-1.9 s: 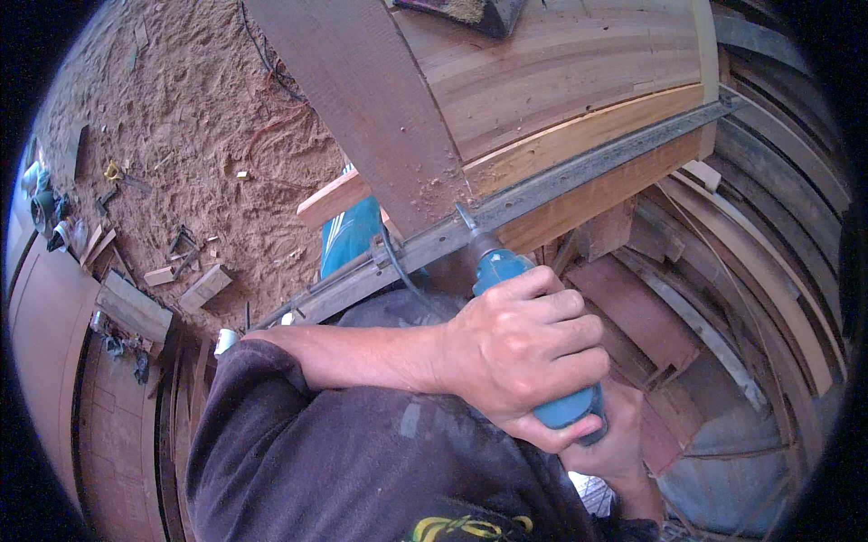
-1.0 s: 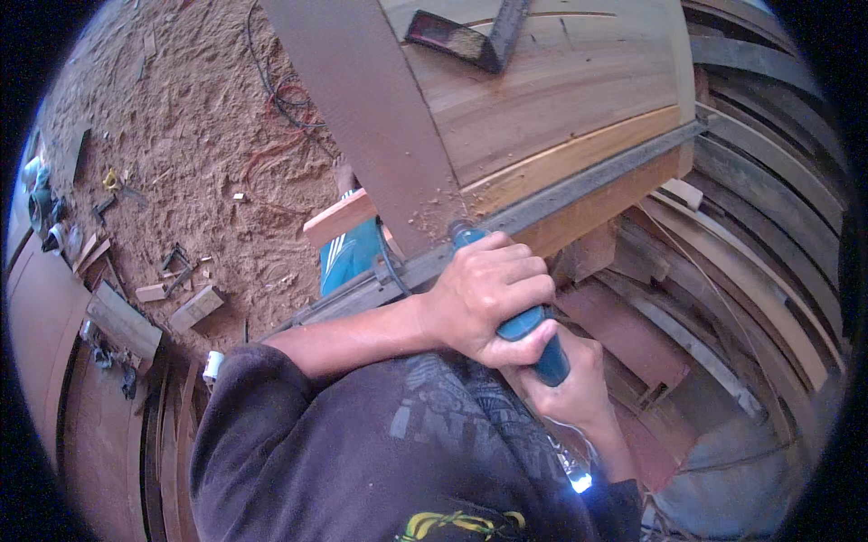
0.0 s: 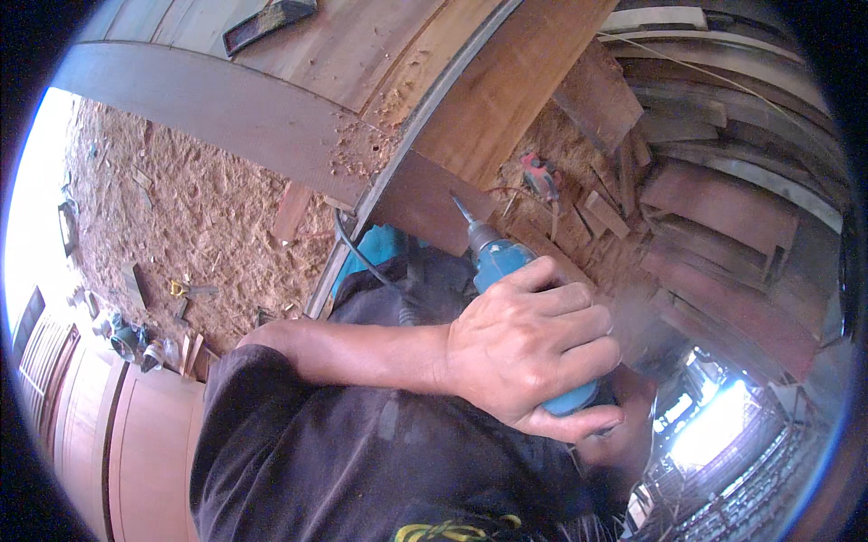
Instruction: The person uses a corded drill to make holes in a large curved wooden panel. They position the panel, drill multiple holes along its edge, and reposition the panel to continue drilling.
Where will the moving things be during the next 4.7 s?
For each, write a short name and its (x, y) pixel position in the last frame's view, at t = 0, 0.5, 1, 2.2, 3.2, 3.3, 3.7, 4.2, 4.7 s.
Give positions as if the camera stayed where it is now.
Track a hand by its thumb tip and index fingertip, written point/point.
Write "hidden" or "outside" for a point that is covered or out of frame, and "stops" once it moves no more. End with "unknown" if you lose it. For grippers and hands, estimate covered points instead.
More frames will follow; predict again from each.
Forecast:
blue corded electric drill: (532, 314) (522, 302) (525, 303) (519, 288) (504, 258) (504, 254) (544, 310) (484, 322) (474, 319)
left hand: (600, 415)/(591, 355) (601, 405)/(590, 337) (606, 400)/(589, 341) (598, 375)/(575, 324) (536, 271)/(518, 245) (537, 269)/(517, 245) (623, 401)/(601, 344) (548, 424)/(549, 339) (537, 417)/(537, 341)
right hand: (566, 402)/(577, 365) (559, 396)/(572, 358) (573, 387)/(583, 352) (573, 404)/(575, 352) (529, 319)/(540, 293) (527, 319)/(540, 290) (562, 412)/(580, 359) (496, 462)/(538, 363) (490, 453)/(537, 360)

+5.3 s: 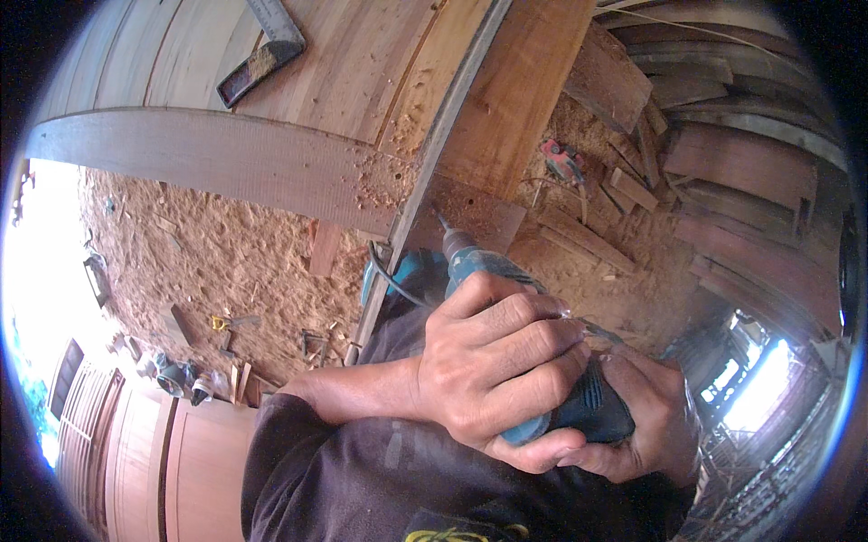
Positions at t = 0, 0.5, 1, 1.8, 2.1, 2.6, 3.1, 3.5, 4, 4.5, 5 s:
blue corded electric drill: (515, 339) (511, 322) (510, 314) (515, 312) (507, 261) (662, 290) (761, 189) (749, 191) (752, 196) (749, 73) hidden
left hand: (582, 434)/(577, 354) (570, 428)/(574, 333) (558, 417)/(568, 328) (541, 337)/(540, 283) (516, 255)/(507, 240) (609, 381)/(572, 245) (385, 349)/(366, 337) (123, 201)/(123, 193) outside (408, 35)/(368, 33) (430, 25)/(381, 32)
right hand: (542, 462)/(585, 367) (558, 459)/(597, 364) (551, 449)/(593, 360) (530, 380)/(571, 323) (521, 313)/(542, 276) (672, 407)/(687, 346) (771, 297)/(730, 239) (756, 246)/(726, 212) (750, 226)/(736, 213) (763, 105)/(746, 95) unknown

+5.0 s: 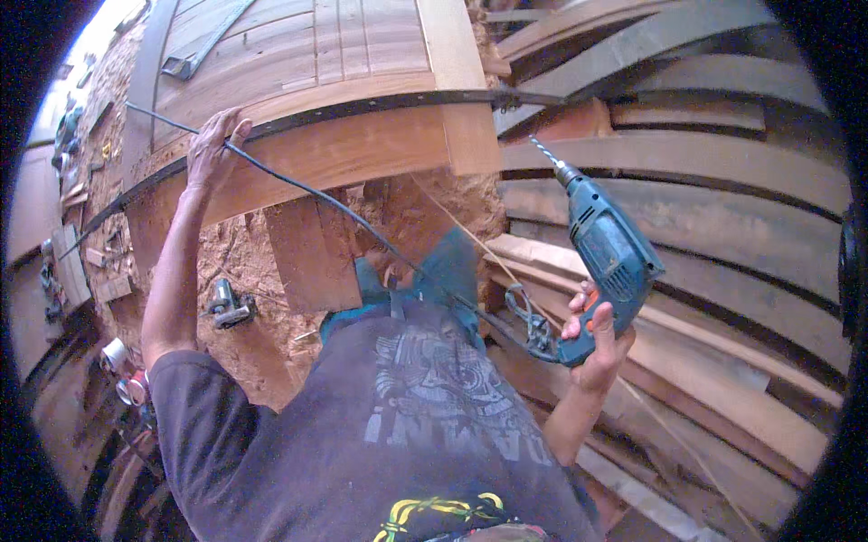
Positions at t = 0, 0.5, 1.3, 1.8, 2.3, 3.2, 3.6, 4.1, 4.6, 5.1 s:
blue corded electric drill: (608, 251) (583, 99) (540, 49) (532, 43) (521, 39) (519, 42) (513, 47) (517, 46) (520, 39) (519, 32)
left hand: (247, 127)/(235, 109) (307, 118)/(300, 81) (600, 20)/(563, 26) (582, 13)/(550, 16) (552, 3)/(530, 11) (541, 18)/(522, 17) (536, 17)/(515, 25) (529, 16)/(513, 27) (518, 12)/(507, 23) (513, 5)/(504, 23)
right hand: (603, 304)/(591, 284) (638, 132)/(607, 152) (604, 45)/(614, 89) (594, 43)/(613, 80) (581, 42)/(591, 63) (571, 49)/(578, 58) (566, 56)/(573, 64) (552, 50)/(569, 66) (539, 36)/(574, 66) (534, 28)/(569, 59)

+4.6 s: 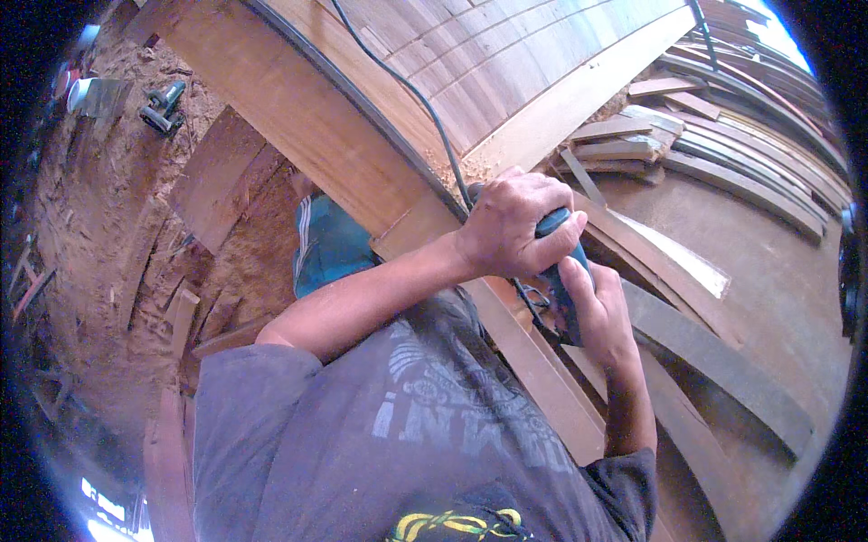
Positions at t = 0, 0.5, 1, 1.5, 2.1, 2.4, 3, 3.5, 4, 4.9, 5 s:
blue corded electric drill: (549, 237) (557, 231) (551, 236) (532, 229) (518, 328) (480, 323) (479, 316) (481, 314) (481, 316) (470, 307) (470, 306)
left hand: (577, 223)/(560, 214) (582, 215)/(559, 210) (581, 222)/(560, 215) (560, 210)/(544, 206) (583, 381)/(557, 355) (531, 363)/(522, 340) (532, 350)/(516, 328) (533, 343)/(516, 324) (522, 343)/(517, 323) (506, 332)/(501, 312) (510, 329)/(496, 308)
right hand: (561, 257)/(554, 295) (569, 246)/(559, 284) (561, 256)/(549, 284) (545, 248)/(538, 278) (559, 420)/(528, 412) (506, 398)/(489, 397) (504, 387)/(487, 378) (502, 382)/(490, 371) (489, 379)/(489, 368) (473, 367)/(482, 366) (472, 364)/(480, 362)

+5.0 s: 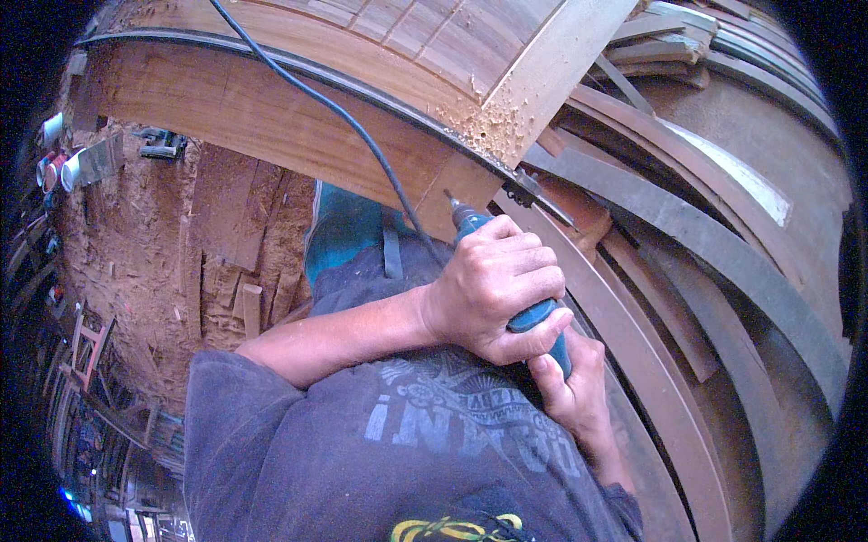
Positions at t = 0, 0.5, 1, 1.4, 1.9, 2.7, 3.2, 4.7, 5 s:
blue corded electric drill: (515, 291) (510, 294) (513, 281) (501, 263) (517, 280) (555, 280) (558, 276) (546, 262) (545, 256)
left hand: (558, 320)/(543, 297) (546, 311)/(537, 291) (541, 284)/(529, 270) (525, 258)/(516, 249) (547, 272)/(537, 262) (612, 314)/(592, 296) (619, 308)/(598, 290) (585, 283)/(582, 262) (583, 275)/(576, 256)
right hand: (522, 357)/(534, 342) (511, 344)/(524, 334) (513, 325)/(523, 320) (506, 304)/(514, 299) (517, 323)/(523, 313) (583, 357)/(563, 349) (590, 354)/(569, 340) (560, 327)/(559, 310) (558, 316)/(556, 308)

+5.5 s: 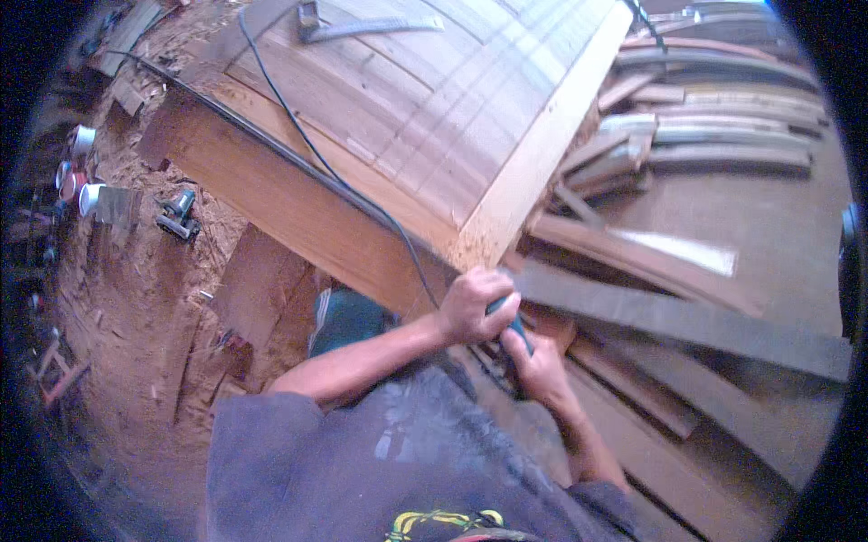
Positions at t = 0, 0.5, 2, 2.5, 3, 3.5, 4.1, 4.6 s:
blue corded electric drill: (500, 309) (570, 346) (91, 231) hidden hidden hidden outside (372, 10)
left hand: (514, 306)/(506, 300) (599, 331)/(588, 318) (177, 393)/(174, 385) (117, 299)/(107, 265) (74, 166)/(98, 143) unknown
right hand: (506, 332)/(506, 353) (586, 387)/(564, 383) (110, 283)/(117, 231) (28, 294)/(35, 257) unknown

